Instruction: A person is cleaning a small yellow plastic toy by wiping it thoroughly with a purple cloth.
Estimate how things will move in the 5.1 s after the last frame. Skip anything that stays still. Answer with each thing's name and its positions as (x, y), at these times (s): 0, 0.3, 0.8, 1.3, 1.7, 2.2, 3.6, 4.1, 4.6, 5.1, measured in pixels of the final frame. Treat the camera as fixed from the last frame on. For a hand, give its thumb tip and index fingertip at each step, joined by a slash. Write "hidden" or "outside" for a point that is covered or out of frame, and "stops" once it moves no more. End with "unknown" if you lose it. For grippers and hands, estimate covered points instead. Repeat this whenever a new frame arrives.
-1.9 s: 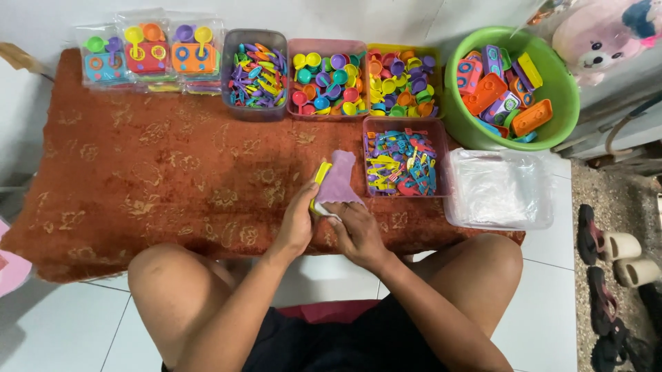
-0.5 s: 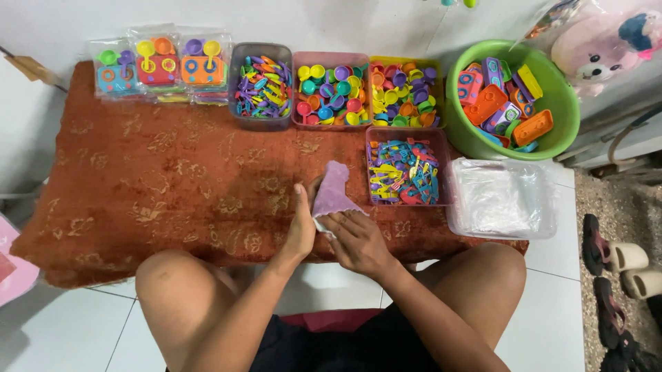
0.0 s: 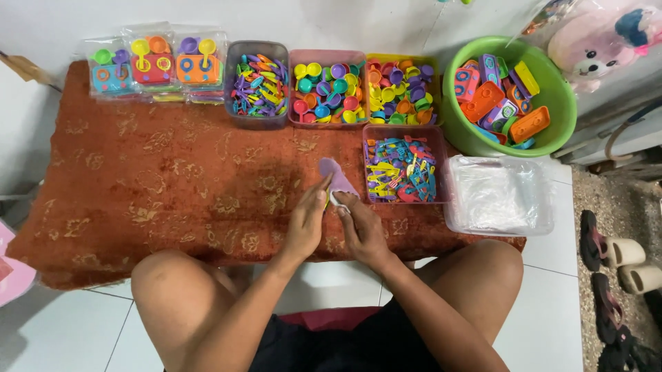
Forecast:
yellow plastic toy stove: (328, 194) (327, 199) (327, 197) (317, 204) (308, 202) (308, 193) (299, 195) (315, 204) (316, 206) (300, 201)
purple cloth: (336, 182) (341, 187) (339, 183) (336, 187) (333, 189) (329, 192) (326, 192) (338, 184) (338, 183) (327, 191)
left hand: (323, 192)/(336, 173) (323, 195)/(332, 173) (322, 196)/(332, 175) (316, 192)/(326, 173) (297, 187)/(316, 169) (291, 179)/(314, 165) (267, 181)/(300, 168) (288, 183)/(330, 170) (283, 184)/(324, 177) (261, 180)/(302, 170)
right hand: (341, 210)/(332, 194) (345, 207)/(337, 192) (341, 205)/(332, 192) (328, 217)/(322, 205) (326, 225)/(317, 216) (321, 232)/(313, 224) (318, 230)/(308, 215) (338, 207)/(329, 193) (337, 209)/(330, 193) (327, 224)/(317, 210)

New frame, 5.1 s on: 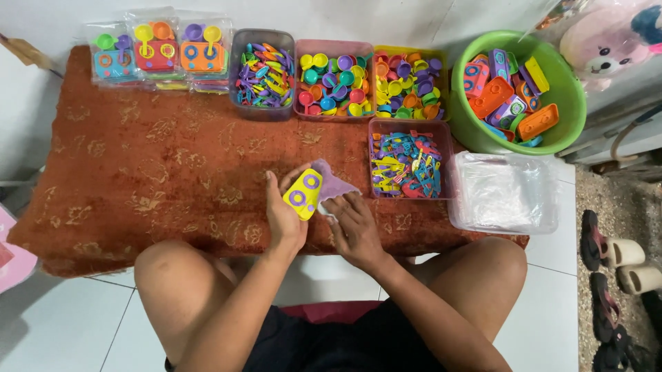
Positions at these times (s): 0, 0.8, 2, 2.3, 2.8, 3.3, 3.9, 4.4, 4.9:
yellow plastic toy stove: (303, 193) (306, 189) (320, 200) (312, 199) (304, 190) (301, 191) (334, 201) (322, 195) (330, 198)
purple cloth: (331, 184) (328, 186) (338, 180) (337, 184) (331, 188) (330, 190) (349, 168) (344, 180) (347, 181)
left hand: (265, 171)/(306, 162) (276, 166)/(318, 167) (293, 186)/(334, 177) (269, 179)/(317, 165) (255, 175)/(299, 161) (277, 171)/(295, 171) (330, 178)/(344, 182) (304, 178)/(338, 189) (318, 176)/(341, 191)
right hand: (330, 218)/(321, 203) (318, 227)/(306, 210) (340, 204)/(332, 186) (336, 207)/(331, 189) (328, 218)/(322, 198) (321, 224)/(315, 205) (347, 192)/(340, 171) (331, 210)/(323, 192) (338, 206)/(330, 189)

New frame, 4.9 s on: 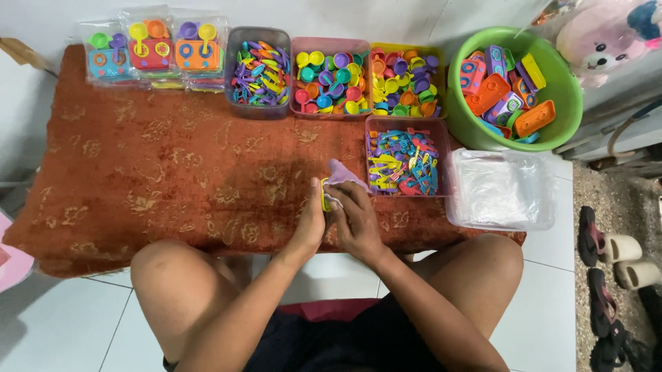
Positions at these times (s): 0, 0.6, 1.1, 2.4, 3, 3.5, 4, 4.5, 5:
yellow plastic toy stove: (326, 195) (321, 196) (323, 197) (320, 191) (321, 192) (318, 190) (322, 190) (314, 183) (320, 183)
purple cloth: (342, 178) (334, 181) (332, 181) (351, 179) (335, 175) (330, 175) (333, 174) (331, 181) (327, 220)
left hand: (312, 174)/(337, 188) (307, 175)/(338, 190) (318, 165)/(345, 181) (295, 171)/(329, 172) (298, 170)/(334, 165) (306, 164)/(337, 175) (306, 172)/(329, 186) (296, 170)/(318, 178) (304, 175)/(327, 163)
right hand: (334, 203)/(325, 186) (332, 205)/(320, 197) (336, 200)/(320, 193) (376, 171)/(365, 189) (346, 186)/(332, 187) (333, 191)/(326, 184) (339, 186)/(329, 181) (328, 201)/(321, 198) (333, 202)/(322, 212)

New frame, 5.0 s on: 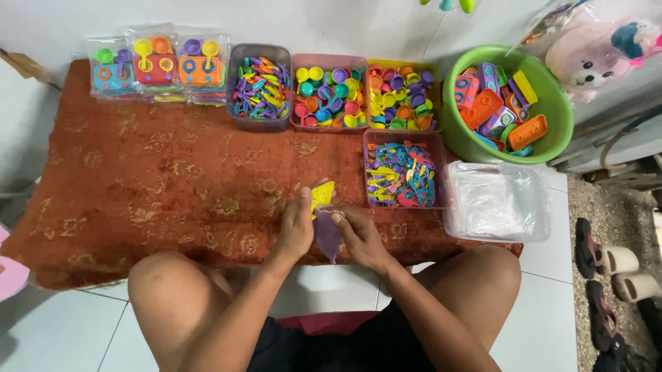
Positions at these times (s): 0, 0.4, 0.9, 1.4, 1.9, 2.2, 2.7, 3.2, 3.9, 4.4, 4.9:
yellow plastic toy stove: (322, 196) (326, 197) (324, 198) (322, 192) (319, 197) (321, 201) (321, 203) (315, 199) (310, 179) (312, 194) hidden
purple cloth: (328, 234) (327, 240) (330, 234) (328, 220) (337, 224) (333, 216) (337, 227) (336, 219) (348, 208) (358, 209) (353, 207)
left hand: (307, 189)/(329, 177) (306, 194)/(327, 173) (305, 196)/(328, 174) (305, 194)/(326, 172) (305, 179)/(325, 173) (305, 198)/(329, 182) (296, 194)/(327, 180) (292, 186)/(321, 173) (315, 186)/(304, 166) (329, 192)/(332, 180) (277, 179)/(316, 185)
right hand: (334, 215)/(324, 225) (331, 220)/(323, 234) (330, 218)/(319, 226) (324, 226)/(318, 215) (363, 204)/(357, 225) (329, 221)/(329, 229) (358, 203)/(352, 226) (358, 206)/(349, 225) (383, 182)/(375, 202) (394, 186)/(384, 197) (397, 167)/(399, 191)

